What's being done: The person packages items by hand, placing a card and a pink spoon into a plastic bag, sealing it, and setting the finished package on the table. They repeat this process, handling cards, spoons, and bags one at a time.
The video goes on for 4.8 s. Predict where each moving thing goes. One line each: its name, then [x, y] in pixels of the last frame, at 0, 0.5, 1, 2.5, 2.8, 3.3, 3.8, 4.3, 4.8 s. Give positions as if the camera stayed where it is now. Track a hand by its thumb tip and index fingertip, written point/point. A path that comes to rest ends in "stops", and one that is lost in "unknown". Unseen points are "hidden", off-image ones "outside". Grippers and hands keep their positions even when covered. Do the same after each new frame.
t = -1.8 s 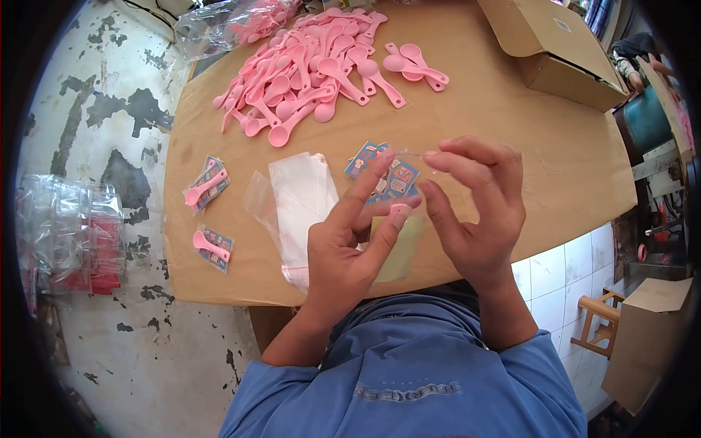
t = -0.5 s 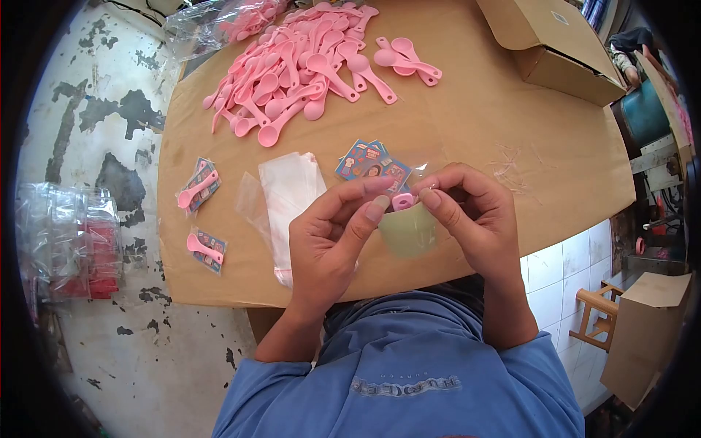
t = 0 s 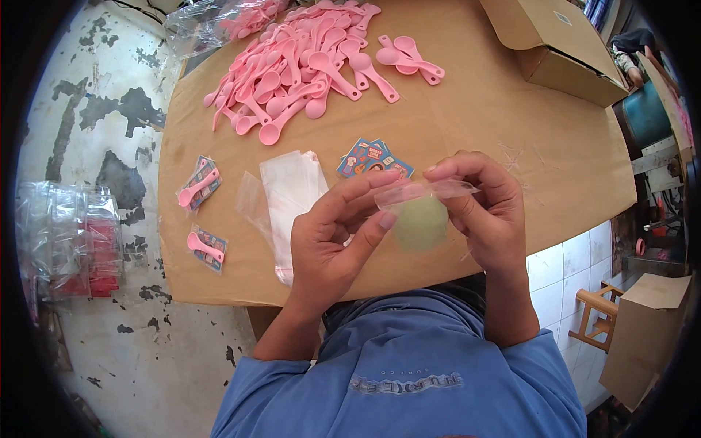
packaged pink spoon and card: [419, 219] [416, 238] [410, 236] [218, 203] stops
clear plastic bag: hidden hidden hidden [282, 233] [283, 234] [295, 255] [307, 250] [294, 230] [289, 204]
blue illustrated card: [389, 168] [389, 168] [389, 168] [389, 168] [389, 168] [389, 168] [389, 168] [395, 154] [355, 204]
left hand: [387, 207]/[386, 177] [376, 222]/[375, 211] [379, 219]/[360, 172] [235, 260]/[250, 271] [254, 263]/[266, 268] [270, 276]/[286, 270] [297, 246]/[307, 224] [281, 221]/[287, 197] [293, 204]/[297, 180]
right hand: [444, 187]/[432, 173] [447, 206]/[439, 209] [435, 210]/[438, 166] [311, 259]/[306, 249] [314, 255]/[307, 246] [339, 251]/[335, 246] [397, 189]/[414, 168] [405, 179]/[414, 174] [371, 213]/[372, 207]

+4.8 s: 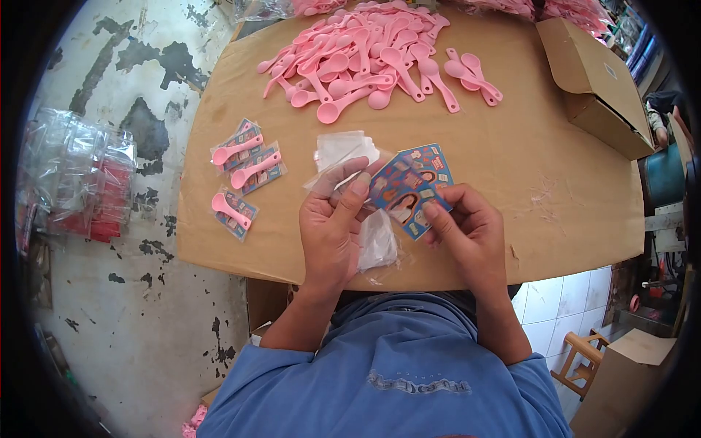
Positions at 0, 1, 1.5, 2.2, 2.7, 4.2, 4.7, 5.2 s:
clear plastic bag: [350, 182] [371, 211] [371, 215] [322, 209] [301, 207] [364, 201] [381, 210] [417, 218]
blue illustrated card: [407, 197] [367, 204] [363, 211] [308, 204] [294, 199] [360, 202] [371, 203] [415, 225]
pink plastic spoon: [472, 79] [472, 79] [472, 79] [472, 79] [473, 93] [350, 188] [366, 190] [428, 191]
left hand: [359, 182]/[363, 161] [348, 193]/[317, 133] [356, 195]/[359, 147] [282, 177]/[302, 157] [259, 181]/[279, 155] [330, 161]/[362, 145] [350, 160]/[392, 143] [410, 204]/[422, 167]
right hand: [431, 207]/[430, 203] [405, 222]/[400, 207] [393, 225]/[409, 217] [495, 128]/[495, 107] [492, 123]/[490, 112] [412, 249]/[404, 233] [417, 226]/[404, 201] [434, 216]/[446, 167]

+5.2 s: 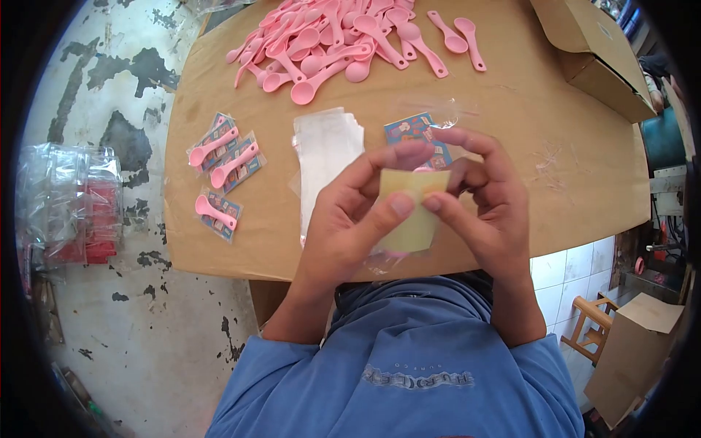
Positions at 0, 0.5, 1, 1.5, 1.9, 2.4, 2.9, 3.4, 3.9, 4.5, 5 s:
clear plastic bag: [412, 203] [401, 210] [424, 215] [395, 211] [408, 205] [417, 225] [407, 210] [244, 115] [224, 116] stops
blue illustrated card: [411, 210] [400, 224] [421, 232] [395, 213] [407, 209] [417, 225] [407, 211] [242, 119] [228, 116] stops
pink plastic spoon: [422, 169] [413, 175] [405, 182] [398, 187] [407, 176] [408, 180] [409, 184] [242, 118] [222, 115] stops
clear plastic bag: hidden hidden hidden hidden hidden hidden hidden [321, 183] [327, 200] [319, 221] [303, 239]
left hand: [402, 189]/[412, 142] [410, 207]/[389, 142] [433, 229]/[423, 148] [398, 203]/[402, 177] [387, 193]/[396, 168] [382, 205]/[386, 201] [390, 214]/[383, 180] [229, 154]/[212, 125] [252, 206]/[274, 200] [309, 217]/[317, 187] [305, 230]/[309, 216]
right hand: [431, 198]/[440, 139] [441, 165]/[446, 136] [471, 156]/[480, 143] [527, 170]/[514, 161] [443, 188]/[438, 171] [464, 203]/[456, 207] [433, 200]/[453, 163] [408, 200]/[405, 177] [366, 212]/[366, 201] [379, 240]/[369, 216] [470, 207]/[479, 176]

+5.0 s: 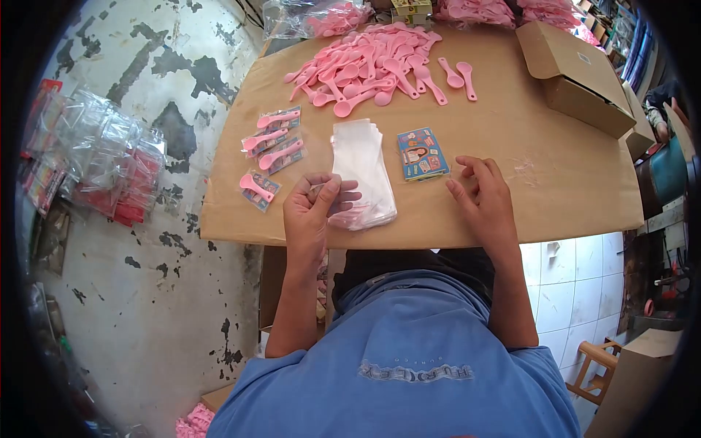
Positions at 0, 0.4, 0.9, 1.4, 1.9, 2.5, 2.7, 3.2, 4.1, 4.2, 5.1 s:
clear plastic bag: [329, 197] [312, 197] [306, 178] [303, 178] [302, 178] [310, 182] [312, 182] [312, 178] [308, 172] [307, 173] [302, 179]
left hand: [333, 180]/[336, 176] [306, 177]/[310, 177] [312, 169]/[313, 173] [313, 171]/[312, 175] [313, 175]/[311, 178] [312, 178]/[312, 179] [312, 177]/[312, 178] [313, 173]/[313, 175] [310, 176]/[314, 178] stops
right hand: [452, 183]/[461, 164] [438, 180]/[458, 160] [427, 192]/[454, 153] [421, 183]/[450, 148] [423, 174]/[451, 150] [429, 177]/[453, 154] [429, 175]/[454, 153] [456, 163]/[469, 156] unknown

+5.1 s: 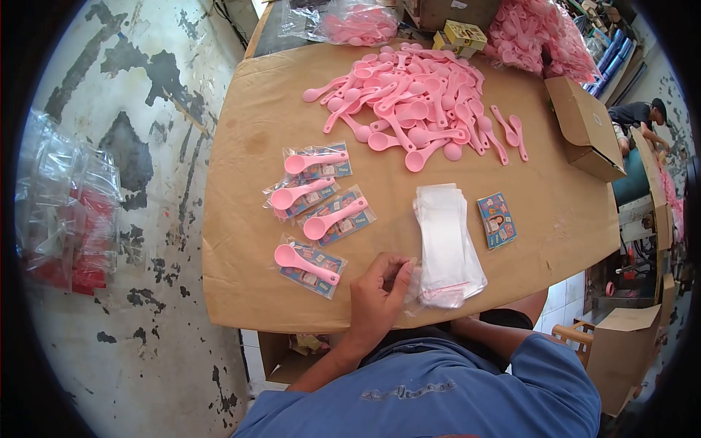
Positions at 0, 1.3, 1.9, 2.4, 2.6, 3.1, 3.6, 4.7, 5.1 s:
clear plastic bag: [396, 263] [399, 260] [406, 264] stops

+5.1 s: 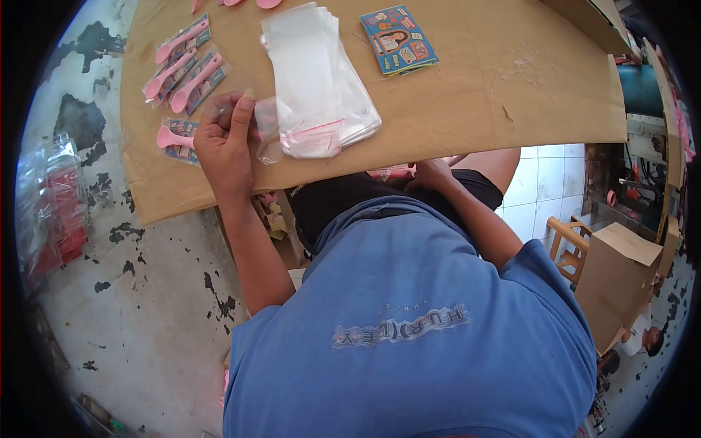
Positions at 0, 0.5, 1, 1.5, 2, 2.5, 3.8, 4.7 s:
clear plastic bag: [252, 109] [249, 107] [243, 97] [223, 104] [250, 88] [283, 68] [365, 128] [239, 147]
blue illustrated card: [399, 39] [399, 39] [399, 39] [399, 39] [453, 22] [371, 48] [354, 109] [241, 132]
left hand: [244, 97]/[245, 98] [244, 97]/[243, 96] [241, 94]/[237, 85] [216, 104]/[217, 95] [243, 83]/[247, 72] [283, 53]/[285, 38] [352, 101]/[294, 17] [196, 132]/[214, 98]
right hand: [408, 189]/[412, 167] [464, 147]/[474, 136] [480, 173]/[470, 176] [408, 45]/[439, 29] [442, 23]/[451, 16] [372, 85]/[367, 68] [392, 144]/[399, 136] outside

